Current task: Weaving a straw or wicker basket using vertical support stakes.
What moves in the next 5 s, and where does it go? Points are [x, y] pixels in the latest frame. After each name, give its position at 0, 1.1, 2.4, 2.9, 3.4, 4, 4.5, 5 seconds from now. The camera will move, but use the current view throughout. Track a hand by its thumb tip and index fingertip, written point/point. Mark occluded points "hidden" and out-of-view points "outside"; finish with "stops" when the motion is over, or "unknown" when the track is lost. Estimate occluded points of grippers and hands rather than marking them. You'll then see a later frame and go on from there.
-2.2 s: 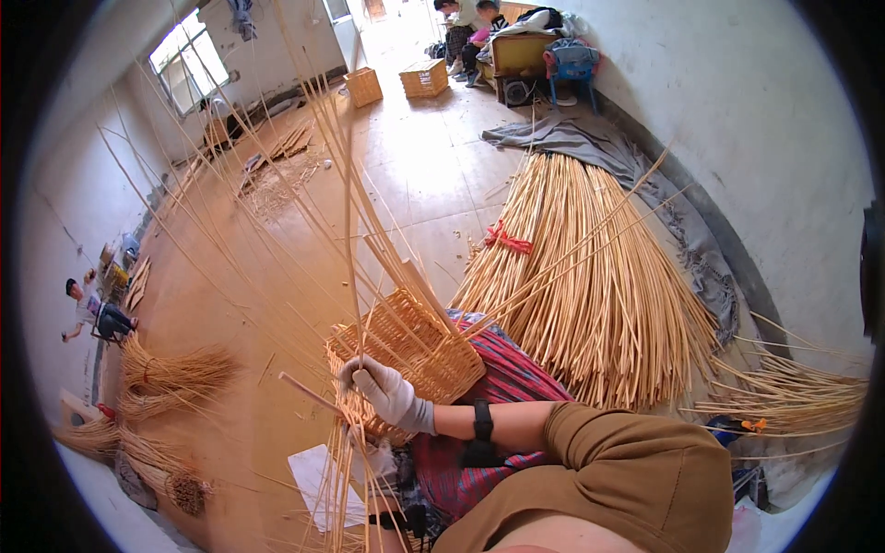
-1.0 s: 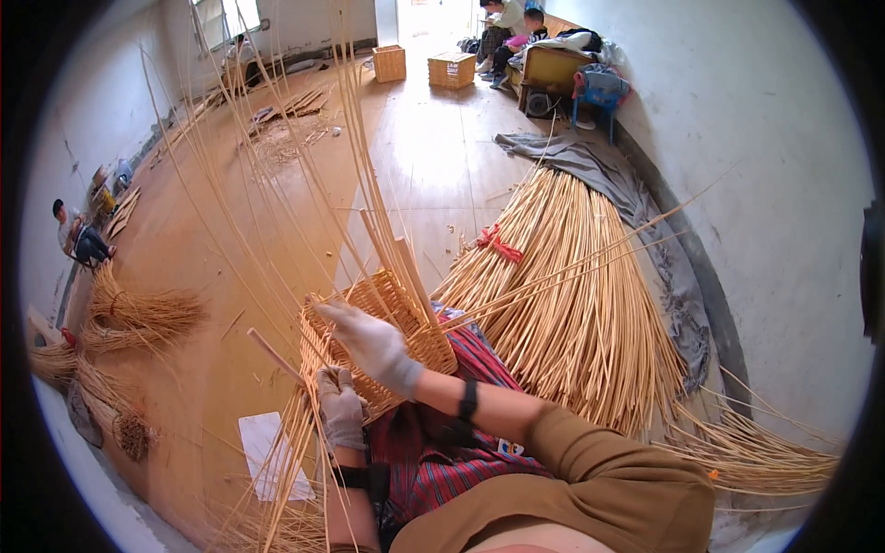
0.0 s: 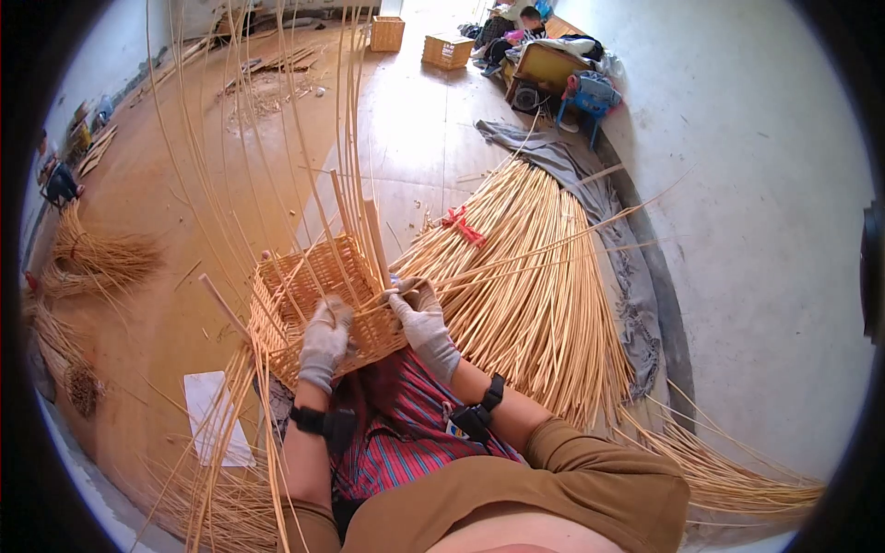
partly woven wicker basket with upright stakes: [326, 307] [320, 323] [316, 321] [311, 324] [322, 314] stops
left hand: [335, 307]/[325, 293] [255, 389]/[246, 380] [297, 344]/[278, 333] [290, 334]/[281, 326] [325, 322]/[322, 323] [333, 294]/[313, 302] [371, 295]/[368, 295] [303, 358]/[285, 349]
right hand: [395, 294]/[402, 286] [324, 401]/[311, 382] [342, 313]/[339, 304] [276, 262]/[274, 243] [369, 288]/[369, 280] [379, 289]/[376, 288] [379, 227]/[377, 194] [385, 282]/[385, 261]

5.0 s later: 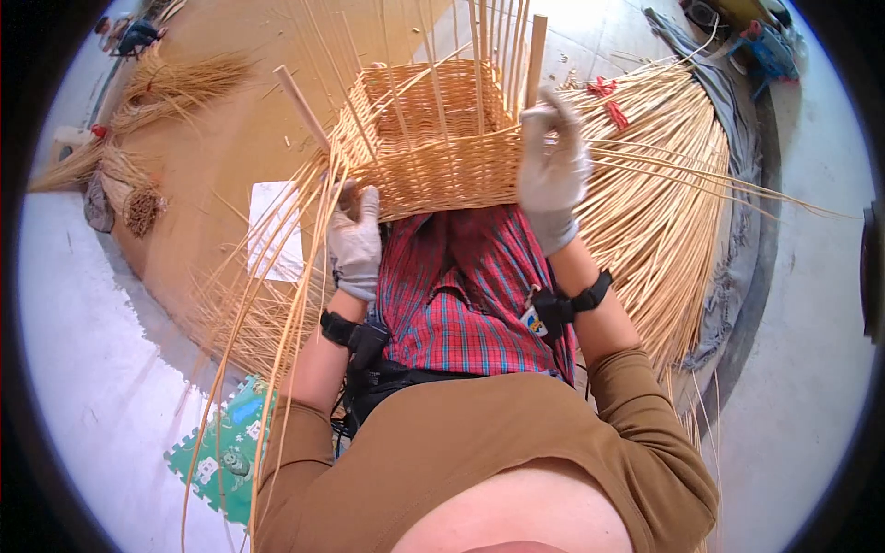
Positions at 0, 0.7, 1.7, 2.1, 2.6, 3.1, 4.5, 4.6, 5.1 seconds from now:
left hand: [385, 187]/[366, 172] [298, 227]/[323, 219] [405, 132]/[405, 153] [462, 133]/[464, 140] [468, 137]/[465, 135] [321, 228]/[315, 209] [372, 164]/[348, 137] [371, 159]/[348, 141] [350, 172]/[350, 158]
right hand: [520, 123]/[528, 98] [374, 121]/[359, 98] [482, 154]/[479, 132] [528, 121]/[535, 105] [513, 168]/[522, 142] [353, 291]/[332, 264] [415, 128]/[420, 126] [356, 105]/[350, 80] [380, 197]/[379, 166]

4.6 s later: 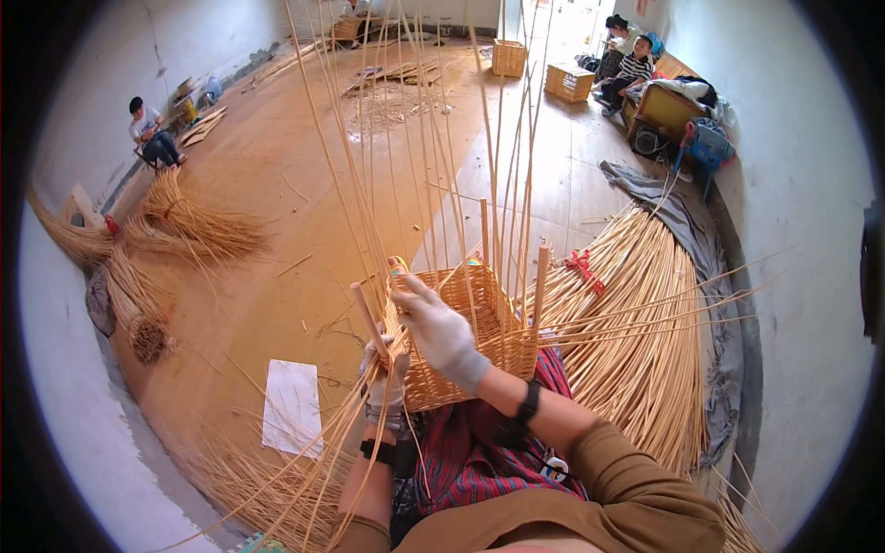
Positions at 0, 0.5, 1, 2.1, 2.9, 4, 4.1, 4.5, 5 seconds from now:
partly woven wicker basket with upright stakes: [459, 336] [461, 330] [466, 335] [454, 338] [465, 335] [458, 334] [465, 332] [478, 332] [475, 333]
left hand: [412, 356]/[390, 339] [388, 364]/[384, 351] [398, 380]/[385, 368] [460, 331]/[459, 348] [501, 323]/[499, 320] [519, 350]/[504, 314] [503, 347]/[480, 325] [468, 331]/[468, 325] [540, 312]/[532, 282]
right hand: [406, 314]/[402, 293] [429, 390]/[428, 366] [405, 363]/[410, 319] [510, 372]/[509, 347] [564, 333]/[563, 324] [507, 362]/[498, 339] [485, 366]/[478, 339] [504, 336]/[520, 306] [517, 314]/[526, 311]

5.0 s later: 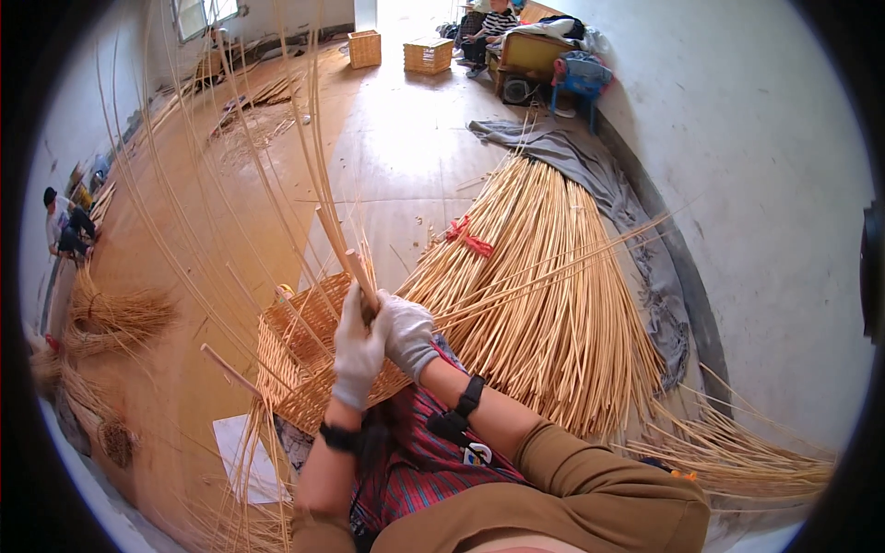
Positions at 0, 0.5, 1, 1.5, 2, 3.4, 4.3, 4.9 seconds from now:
partly woven wicker basket with upright stakes: [329, 351] [324, 353] [339, 353] [327, 363] [303, 377] [309, 365] [322, 360] [311, 370]
left hand: [382, 310]/[365, 282] [294, 418]/[275, 407] [305, 415]/[283, 395] [290, 420]/[267, 400] [278, 417]/[271, 402] [358, 381]/[339, 345] [289, 429]/[278, 424] [278, 422]/[272, 416]
right hand: [370, 316]/[380, 309] [322, 351]/[324, 323] [257, 333]/[286, 314] [249, 341]/[272, 315] [259, 366]/[251, 339] [326, 299]/[306, 271] [295, 401]/[296, 394] [292, 395]/[299, 386]

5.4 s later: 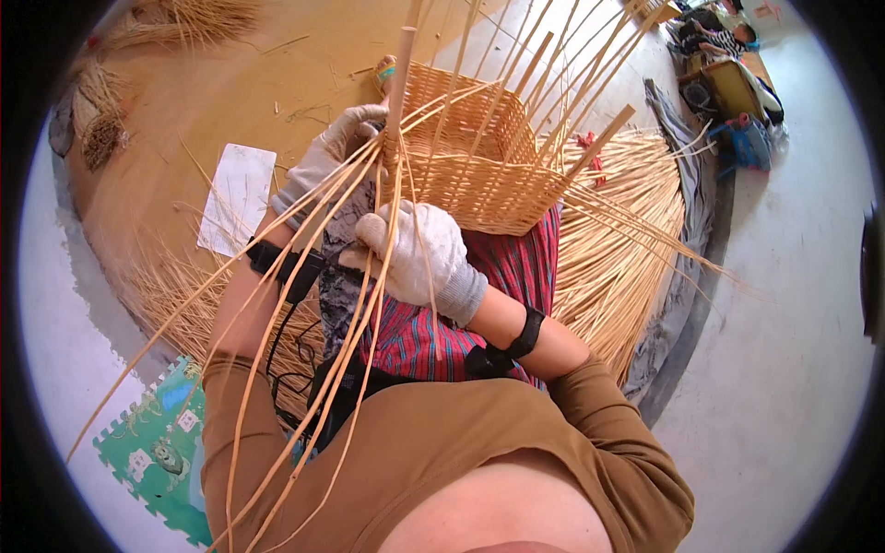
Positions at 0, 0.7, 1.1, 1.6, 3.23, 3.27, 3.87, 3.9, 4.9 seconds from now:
partly woven wicker basket with upright stakes: [467, 155] [478, 155] [470, 149] [495, 157] [486, 152] [481, 150] [499, 153] [495, 151] [477, 160]
left hand: [389, 165]/[391, 118] [374, 180]/[391, 140] [394, 168]/[394, 145] [405, 159]/[398, 137] [453, 141]/[449, 150] [449, 141]/[445, 150] [505, 173]/[521, 125] [516, 187]/[544, 134] [400, 188]/[382, 154]
right hand: [346, 263]/[374, 242] [365, 280]/[389, 265] [509, 169]/[498, 175] [457, 84]/[506, 44] [516, 178]/[551, 141] [500, 180]/[531, 139] [557, 177]/[562, 167] [552, 174]/[558, 163] [412, 81]/[455, 88]

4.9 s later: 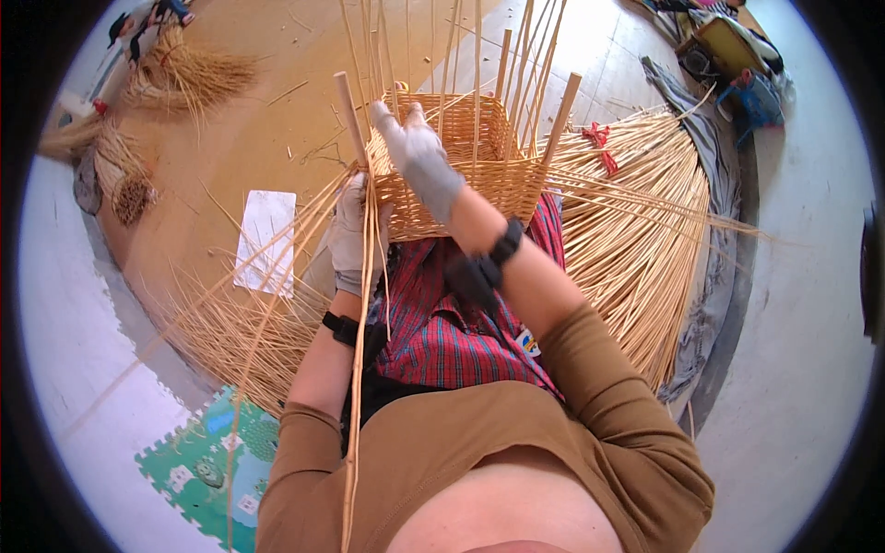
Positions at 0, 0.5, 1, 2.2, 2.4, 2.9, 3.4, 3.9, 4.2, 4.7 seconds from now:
left hand: [388, 208]/[364, 180] [377, 208]/[357, 177] [388, 200]/[375, 176] [444, 149]/[440, 136] [492, 151]/[484, 144] [456, 187]/[446, 156] [385, 187]/[380, 173] [357, 173]/[365, 168] [347, 157]/[360, 157] [355, 194]/[367, 152]
right hand: [371, 109]/[423, 105] [372, 104]/[364, 126] [496, 141]/[468, 150] [554, 175]/[557, 170] [514, 89]/[518, 54] [512, 183]/[530, 150] [343, 263]/[327, 233] [333, 227]/[339, 213] [347, 220]/[342, 205] [354, 238]/[356, 227]

